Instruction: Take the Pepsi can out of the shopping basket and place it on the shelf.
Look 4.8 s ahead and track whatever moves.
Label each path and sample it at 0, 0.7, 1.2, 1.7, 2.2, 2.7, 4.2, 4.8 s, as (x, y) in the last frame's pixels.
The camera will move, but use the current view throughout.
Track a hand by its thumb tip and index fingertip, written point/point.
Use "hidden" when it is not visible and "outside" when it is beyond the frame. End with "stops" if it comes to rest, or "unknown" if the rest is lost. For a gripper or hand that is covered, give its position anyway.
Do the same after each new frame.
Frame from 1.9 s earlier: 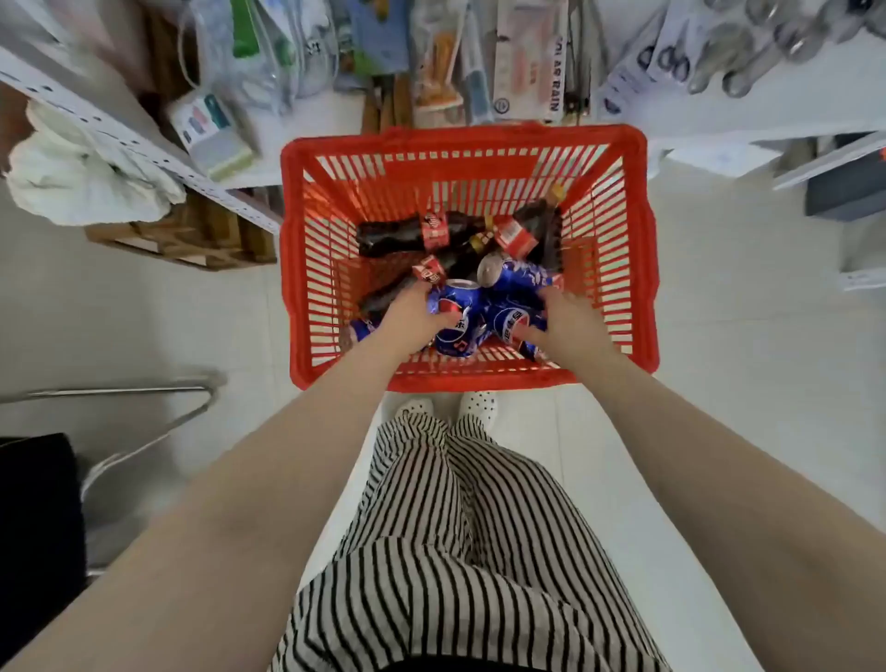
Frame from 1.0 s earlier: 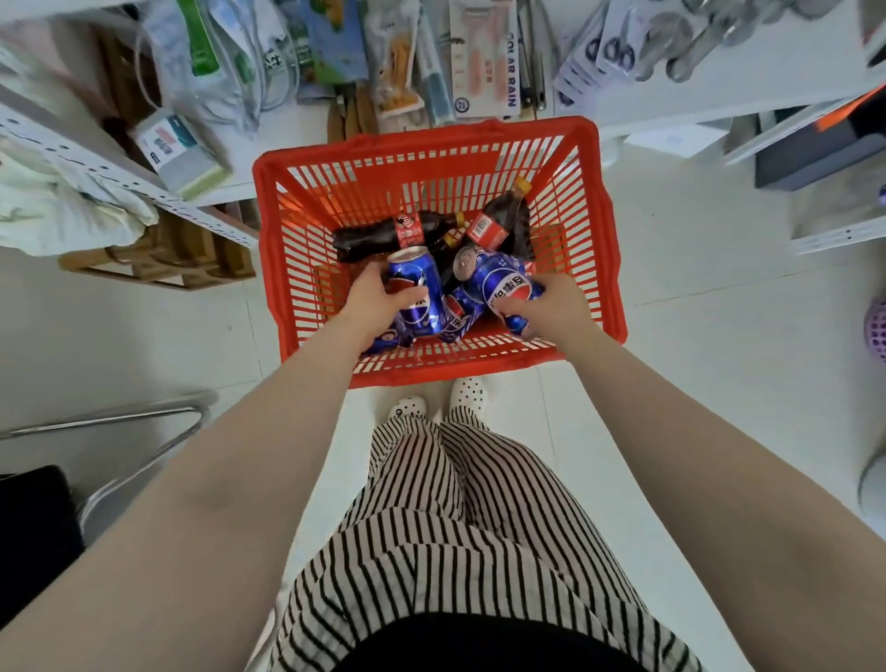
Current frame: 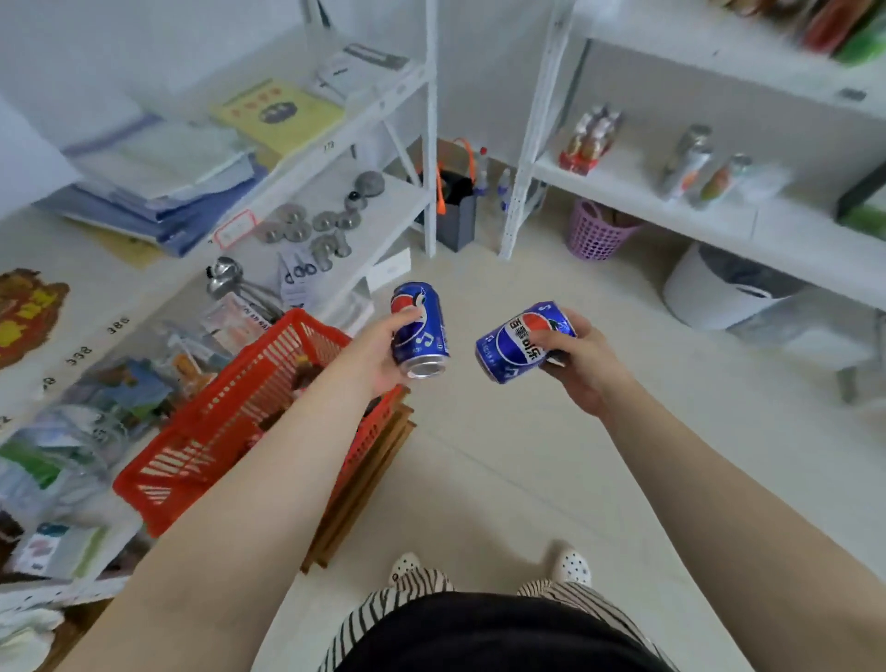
blue Pepsi can: (419, 330) (817, 324) outside outside outside outside outside outside
blue Pepsi can: (525, 342) outside outside outside outside outside outside outside
left hand: (426, 315)/(426, 319) (834, 323)/(798, 321) outside outside outside outside outside outside
right hand: (526, 343)/(532, 320) outside outside outside outside outside outside outside

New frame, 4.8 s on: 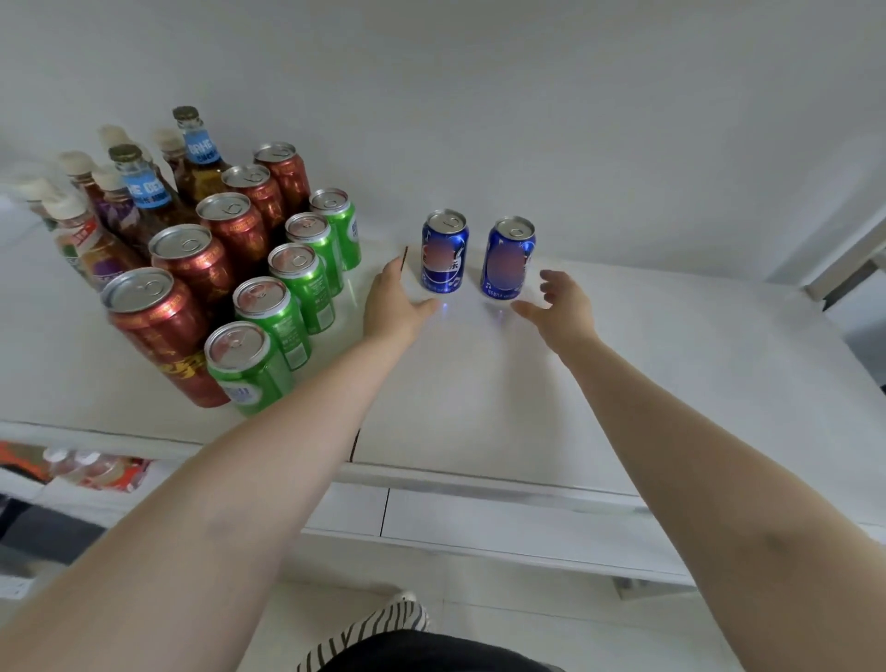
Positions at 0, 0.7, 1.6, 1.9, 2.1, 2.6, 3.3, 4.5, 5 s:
left hand: (438, 303)/(398, 261) outside unknown
right hand: (514, 304)/(543, 275) outside/(249, 623) unknown

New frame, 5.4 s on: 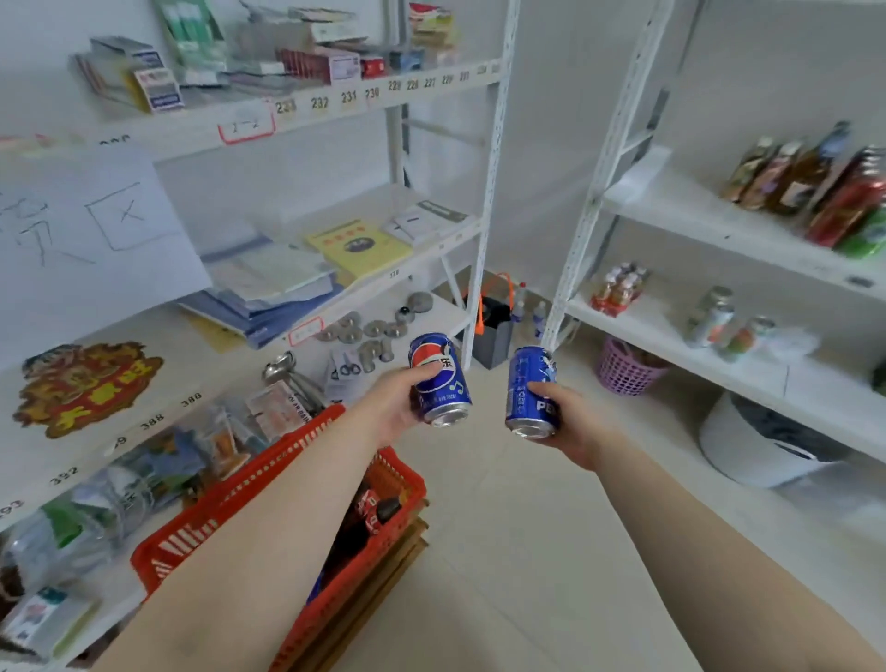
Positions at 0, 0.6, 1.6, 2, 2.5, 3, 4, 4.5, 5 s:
blue Pepsi can: (439, 378) (707, 379) outside outside outside outside stops
blue Pepsi can: (532, 392) (815, 397) outside outside outside outside outside stops
left hand: (445, 372)/(444, 373) (726, 375)/(704, 370) outside outside outside outside outside outside outside
right hand: (524, 390)/(524, 390) (811, 390)/(805, 388) outside outside outside outside outside outside outside

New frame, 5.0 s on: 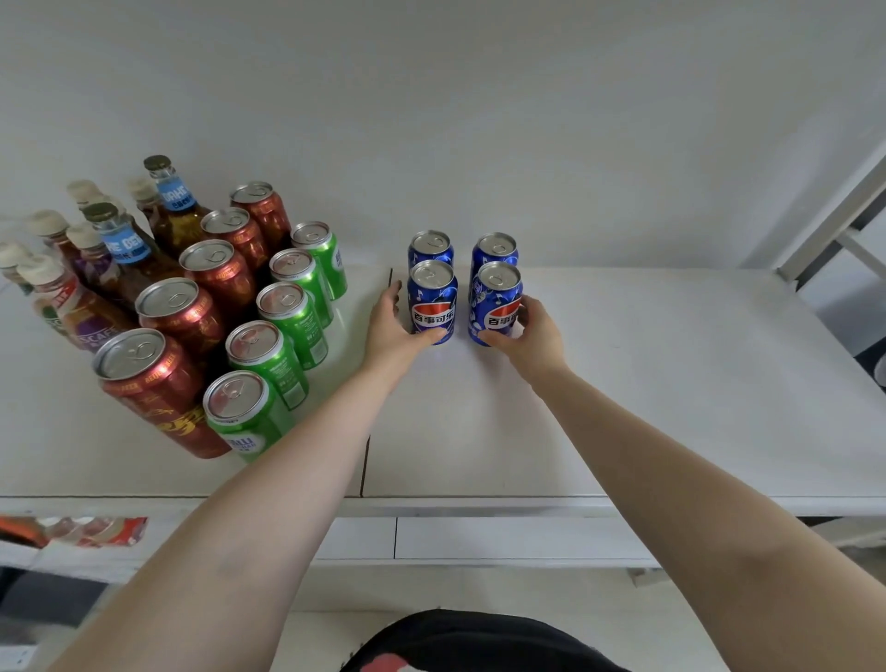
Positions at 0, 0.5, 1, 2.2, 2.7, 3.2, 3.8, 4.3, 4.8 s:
left hand: (445, 332)/(398, 287) (415, 446)/(386, 401) outside unknown
right hand: (479, 333)/(511, 301) (491, 433)/(502, 381) outside unknown

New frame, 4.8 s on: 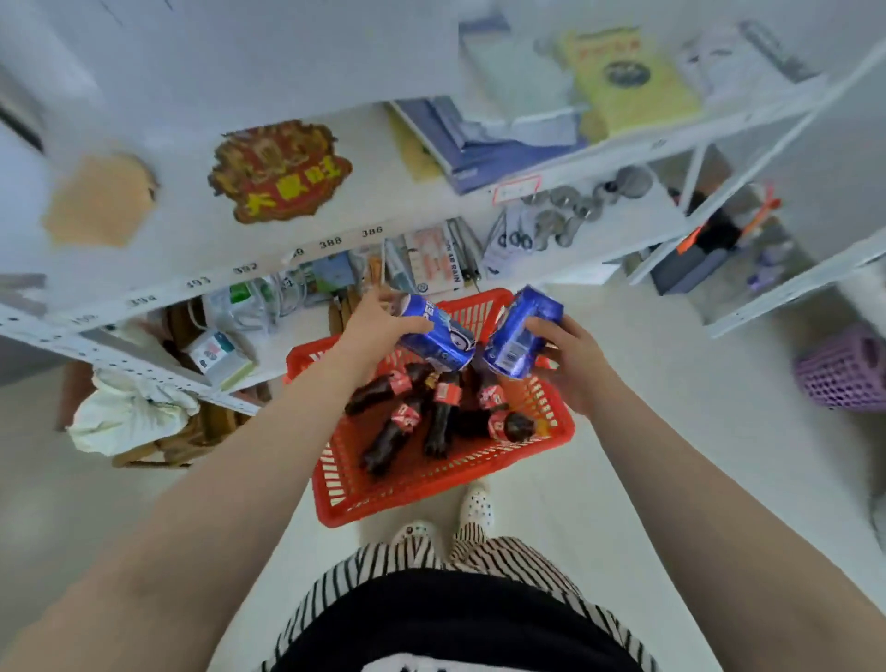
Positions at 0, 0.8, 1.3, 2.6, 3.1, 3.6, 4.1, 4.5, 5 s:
blue Pepsi can: (436, 333) (732, 395) outside outside outside outside outside outside outside
blue Pepsi can: (522, 333) (854, 461) outside outside outside outside outside outside outside
left hand: (435, 326)/(405, 298) (778, 348)/(774, 361) outside outside outside outside outside outside outside
right hand: (525, 330)/(526, 318) outside/(830, 425) outside outside outside outside outside outside outside

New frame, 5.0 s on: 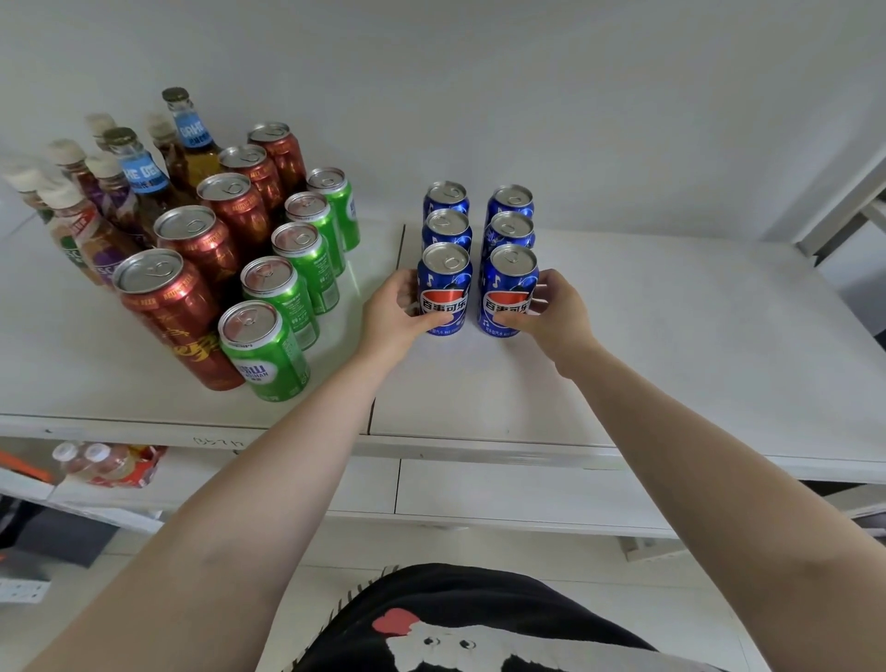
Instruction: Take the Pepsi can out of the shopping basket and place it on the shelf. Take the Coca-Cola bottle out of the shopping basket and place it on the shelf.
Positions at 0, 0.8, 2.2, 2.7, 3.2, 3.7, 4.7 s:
left hand: (448, 321)/(425, 284) (446, 319)/(423, 279) outside unknown
right hand: (497, 311)/(522, 282) (497, 314)/(523, 283) outside unknown

